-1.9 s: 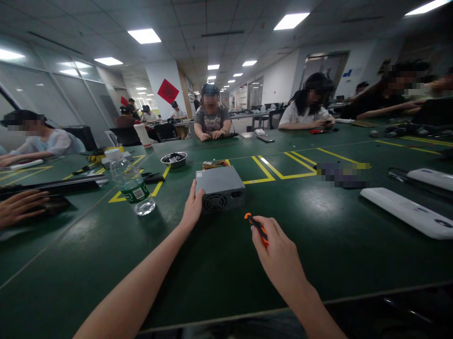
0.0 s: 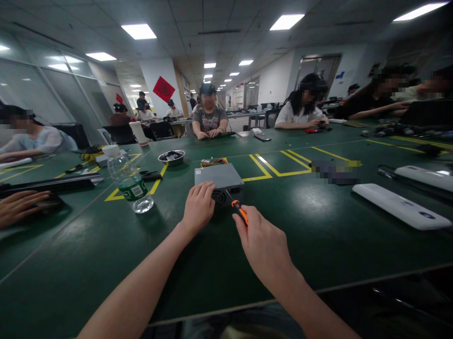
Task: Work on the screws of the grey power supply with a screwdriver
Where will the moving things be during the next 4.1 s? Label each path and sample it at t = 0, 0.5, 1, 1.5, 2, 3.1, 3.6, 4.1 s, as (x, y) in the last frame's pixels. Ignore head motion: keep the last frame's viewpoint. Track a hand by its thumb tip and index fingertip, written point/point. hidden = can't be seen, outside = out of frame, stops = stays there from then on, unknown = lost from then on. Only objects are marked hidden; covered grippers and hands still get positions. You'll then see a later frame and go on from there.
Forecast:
orange and black screwdriver: (237, 207) (236, 207) (236, 207) (240, 207) (238, 208) (243, 208) (265, 211) (263, 210)
left hand: (210, 197)/(217, 187) (210, 198)/(217, 187) (211, 198)/(217, 187) (211, 199)/(217, 187) (211, 199)/(217, 187) (213, 200)/(217, 185) (224, 207)/(232, 197) (233, 209)/(237, 193)
right hand: (240, 218)/(241, 212) (240, 221)/(236, 215) (240, 223)/(238, 210) (239, 219)/(244, 213) (236, 219)/(242, 215) (250, 218)/(250, 212) (272, 222)/(269, 214) (268, 221)/(266, 213)

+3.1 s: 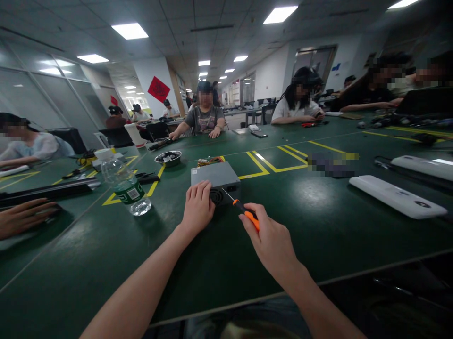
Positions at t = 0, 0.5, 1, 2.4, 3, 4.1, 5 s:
orange and black screwdriver: (239, 206) (261, 208) (259, 207) (257, 203) (256, 205) (253, 202) (257, 203)
left hand: (210, 200)/(214, 185) (221, 206)/(229, 196) (230, 208)/(234, 191) stops
right hand: (246, 216)/(247, 210) (268, 218)/(266, 211) (265, 218)/(263, 210) (263, 220)/(258, 210) (261, 221)/(259, 209) (258, 221)/(247, 213) (265, 221)/(261, 215)

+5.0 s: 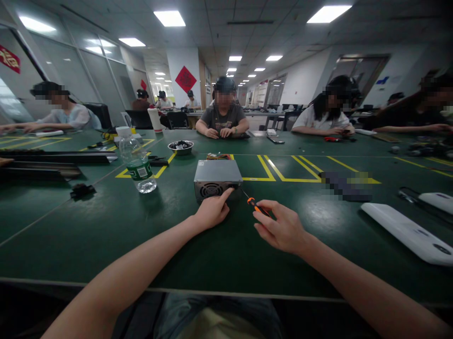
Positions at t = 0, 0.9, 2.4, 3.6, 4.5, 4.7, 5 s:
right hand: (257, 223)/(254, 216) (251, 226)/(251, 219) (249, 237)/(248, 229) (250, 232)/(245, 223) (255, 224)/(254, 219) (256, 224)/(253, 217) (258, 222)/(255, 216)

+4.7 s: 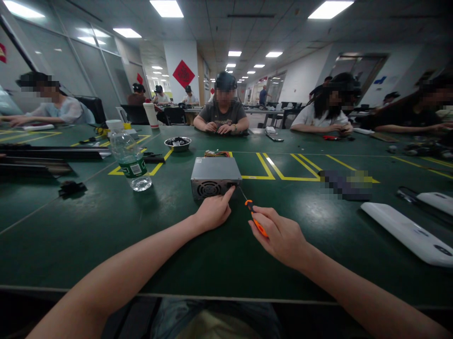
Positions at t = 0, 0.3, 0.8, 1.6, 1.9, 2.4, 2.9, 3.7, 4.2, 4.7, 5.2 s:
orange and black screwdriver: (251, 208) (253, 204) (256, 202) (255, 201) (257, 201) (256, 203) (249, 203) (255, 197) (250, 201) (245, 199) (238, 205)
left hand: (227, 205)/(234, 187) (228, 206)/(234, 187) (228, 206)/(235, 187) (232, 206)/(239, 188) (232, 206)/(238, 188) (230, 211)/(238, 202) (213, 194)/(221, 189) (222, 200)/(233, 188) stops
right hand: (255, 224)/(252, 218) (257, 222)/(254, 217) (260, 219)/(257, 211) (260, 214)/(258, 211) (264, 212)/(260, 207) (268, 217)/(263, 210) (259, 218)/(254, 213) (266, 212)/(262, 206) (260, 215)/(254, 210) (254, 213)/(248, 208) (241, 223)/(237, 217)

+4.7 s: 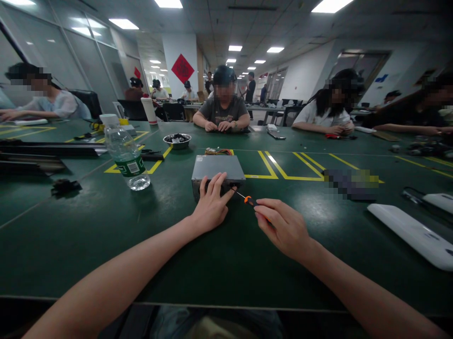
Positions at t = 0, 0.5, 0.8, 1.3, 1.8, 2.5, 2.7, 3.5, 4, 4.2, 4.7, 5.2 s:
orange and black screwdriver: (250, 202) (243, 207) (240, 204) (236, 205) (236, 205) (236, 208) (237, 205) (236, 206) (235, 206) (237, 203) (236, 200) (238, 198)
left hand: (222, 204)/(236, 189) (224, 204)/(236, 188) (226, 204)/(236, 188) (228, 204)/(236, 188) (228, 204)/(236, 188) (226, 204)/(236, 188) (228, 204)/(236, 188) (225, 203)/(236, 188) (226, 203)/(236, 188) (227, 204)/(236, 188) (226, 205)/(236, 189) (216, 195)/(225, 194)
right hand: (261, 217)/(254, 211) (246, 227)/(242, 221) (243, 218)/(237, 212) (239, 220)/(236, 217) (235, 222)/(232, 217) (241, 226)/(231, 217) (243, 222)/(235, 215) (242, 224)/(232, 216) (241, 227)/(231, 218) (238, 221)/(236, 215) (241, 215)/(238, 211) (246, 212)/(241, 208)

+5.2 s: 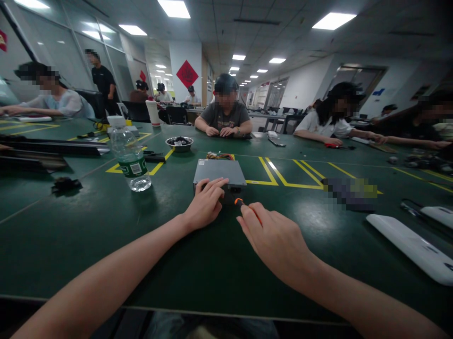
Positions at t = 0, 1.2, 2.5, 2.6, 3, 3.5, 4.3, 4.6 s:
orange and black screwdriver: (240, 203) (241, 213) (245, 213) (252, 215) (259, 212) (259, 209) (255, 213) (254, 214)
left hand: (218, 200)/(226, 198) (225, 190)/(228, 184) (225, 190)/(228, 185) (225, 190)/(228, 185) (224, 194)/(230, 183) (224, 201)/(236, 193) stops
right hand: (248, 218)/(243, 214) (247, 228)/(239, 222) (251, 233)/(243, 222) (258, 233)/(251, 224) (266, 229)/(260, 219) (266, 225)/(260, 216) (262, 235)/(252, 231) (262, 236)/(250, 227)

